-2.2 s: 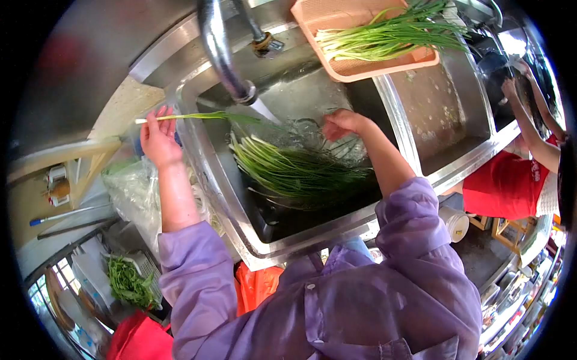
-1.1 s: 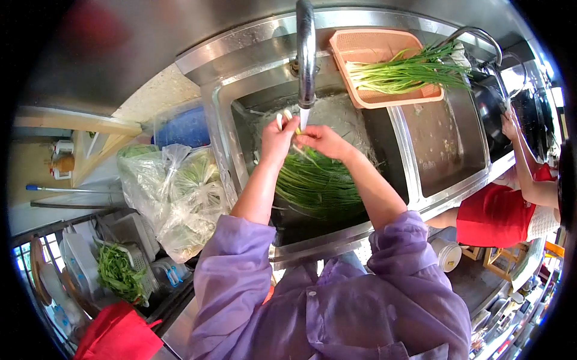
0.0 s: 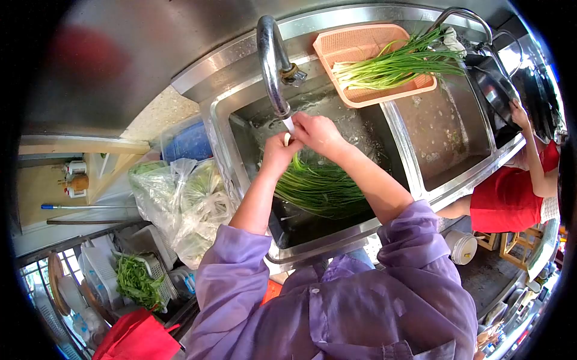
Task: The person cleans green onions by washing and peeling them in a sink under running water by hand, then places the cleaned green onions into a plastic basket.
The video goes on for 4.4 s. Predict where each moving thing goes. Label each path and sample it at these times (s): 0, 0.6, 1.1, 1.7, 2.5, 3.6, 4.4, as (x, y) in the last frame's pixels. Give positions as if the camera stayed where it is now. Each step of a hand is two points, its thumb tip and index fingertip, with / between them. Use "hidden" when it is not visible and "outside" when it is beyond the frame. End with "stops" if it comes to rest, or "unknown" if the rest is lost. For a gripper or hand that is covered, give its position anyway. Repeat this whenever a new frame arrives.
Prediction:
bunch of green onions: (294, 157) (286, 159) (240, 138) (209, 143) (215, 153) (263, 155) (258, 168)
left hand: (301, 140)/(300, 141) (289, 132)/(294, 136) (182, 99)/(195, 105) (139, 112)/(151, 117) (151, 134)/(165, 141) (233, 130)/(239, 125) (232, 141)/(240, 138)
right hand: (293, 128)/(293, 125) (286, 122)/(293, 119) (288, 136)/(283, 164) (304, 142)/(295, 152) (315, 147)/(319, 144) (298, 104)/(293, 85) (301, 69)/(314, 57)

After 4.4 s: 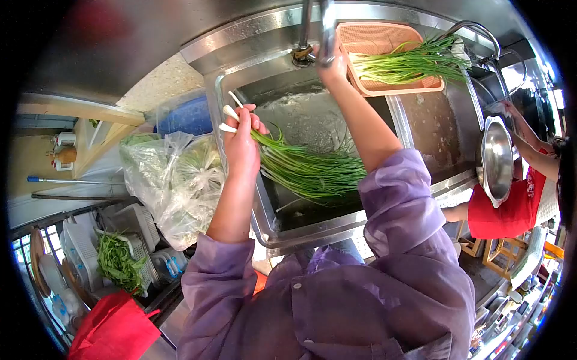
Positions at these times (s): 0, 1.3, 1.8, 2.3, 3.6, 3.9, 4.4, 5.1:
bunch of green onions: (267, 141) (295, 147) (298, 143) (258, 127) (234, 154) (241, 156) (291, 156) (306, 138)
left hand: (243, 109)/(252, 108) (285, 109)/(290, 112) (301, 115)/(306, 112) (192, 96)/(207, 93) (189, 133)/(202, 129) (205, 132)/(219, 129) (288, 119)/(290, 118) (308, 87)/(311, 88)
right hand: (318, 52)/(332, 43) (324, 152)/(317, 148) (301, 128)/(304, 125) (314, 137)/(306, 151) (303, 129)/(308, 123) (314, 132)/(320, 133) (320, 128)/(318, 135) (314, 111)/(306, 127)

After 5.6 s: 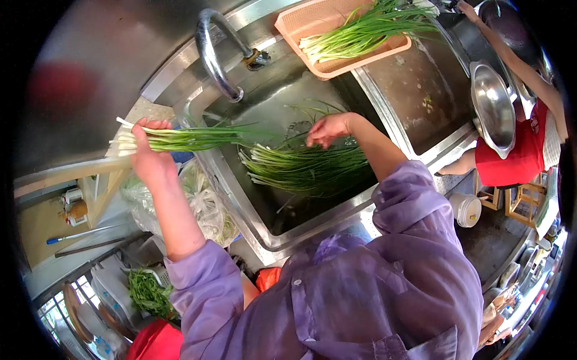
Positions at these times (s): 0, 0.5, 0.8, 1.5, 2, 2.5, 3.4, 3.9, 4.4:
bunch of green onions: (188, 139) (213, 156) (253, 157) (252, 147) (204, 148) (191, 152) (195, 165) (199, 170) (209, 172)
left hand: (137, 127)/(147, 119) (169, 144)/(178, 137) (234, 125)/(237, 121) (208, 128)/(215, 121) (136, 139)/(143, 131) (124, 148)/(131, 140) (145, 162)/(152, 152) (151, 164)/(158, 154) (164, 161)/(174, 152)
right hand: (310, 138)/(311, 145) (292, 125)/(296, 121) (277, 106)/(270, 113) (261, 96)/(255, 104) (277, 141)/(277, 149) (303, 165)/(301, 158) (279, 162)/(282, 161) (298, 125)/(296, 118) (300, 118)/(303, 113)

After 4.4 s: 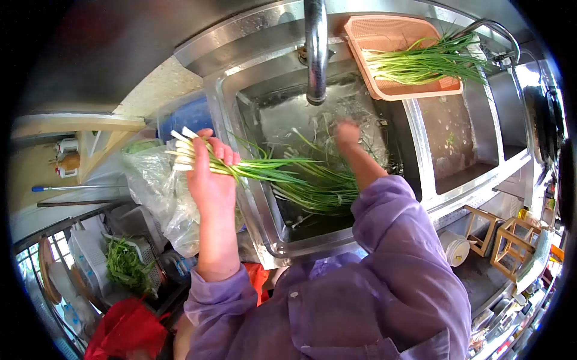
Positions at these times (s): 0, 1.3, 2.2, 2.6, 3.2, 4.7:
bunch of green onions: (248, 168) (251, 143) (291, 172) (302, 175) (293, 177) (312, 175)
left hand: (194, 141)/(209, 132) (187, 110)/(197, 110) (266, 129)/(266, 131) (290, 133)/(289, 136) (282, 145)/(282, 139) (315, 135)/(308, 126)
right hand: (333, 126)/(336, 122) (345, 146)/(336, 154) (347, 122)/(341, 124) (347, 133)/(350, 128) (310, 114)/(308, 112) (341, 141)/(337, 148)

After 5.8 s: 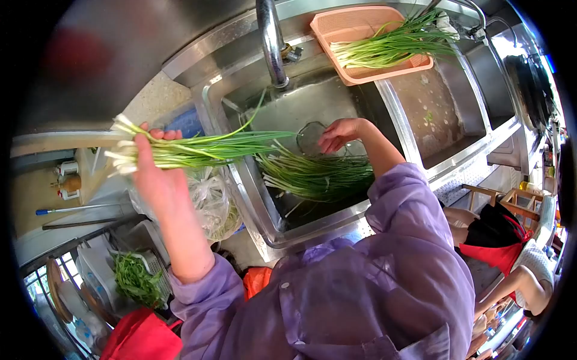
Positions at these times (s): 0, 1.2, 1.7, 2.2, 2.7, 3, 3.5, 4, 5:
bunch of green onions: (200, 149) (271, 161) (214, 149) (223, 165) (291, 161) (280, 166) (304, 172) (311, 176) (296, 189)
left hand: (140, 136)/(148, 125) (259, 128)/(257, 124) (170, 131)/(176, 123) (188, 146)/(194, 139) (288, 125)/(284, 122) (274, 135)/(271, 133) (303, 139)/(303, 132) (313, 146)/(313, 144) (293, 153)/(295, 155)
right hand: (322, 135)/(320, 144) (287, 116)/(282, 118) (303, 142)/(308, 138) (316, 120)/(315, 120) (308, 110)/(297, 113) (326, 123)/(330, 122) (312, 130)/(300, 129) (340, 89)/(334, 101) (303, 131)/(302, 139)

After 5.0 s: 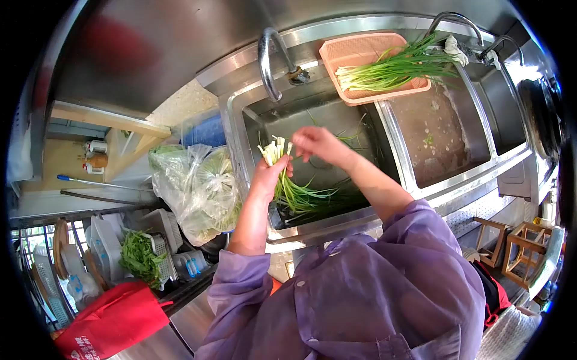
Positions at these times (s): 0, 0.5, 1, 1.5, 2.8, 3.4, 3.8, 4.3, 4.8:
bunch of green onions: (287, 186) (257, 189) (262, 188) (289, 165) (227, 162) (293, 159) (237, 150) (268, 171) (254, 158)
left hand: (287, 156)/(289, 158) (239, 164)/(245, 163) (248, 165)/(254, 162) (281, 130)/(278, 127) (194, 150)/(191, 144) (284, 125)/(280, 121) (209, 133)/(209, 129) (256, 145)/(254, 142) (235, 140)/(234, 136)
right hand: (296, 138)/(296, 145) (315, 113)/(324, 109) (311, 121)/(311, 122) (299, 141)/(297, 144) (316, 155)/(317, 154) (301, 134)/(303, 145) (353, 131)/(363, 130) (299, 142)/(292, 138) (360, 135)/(365, 131)

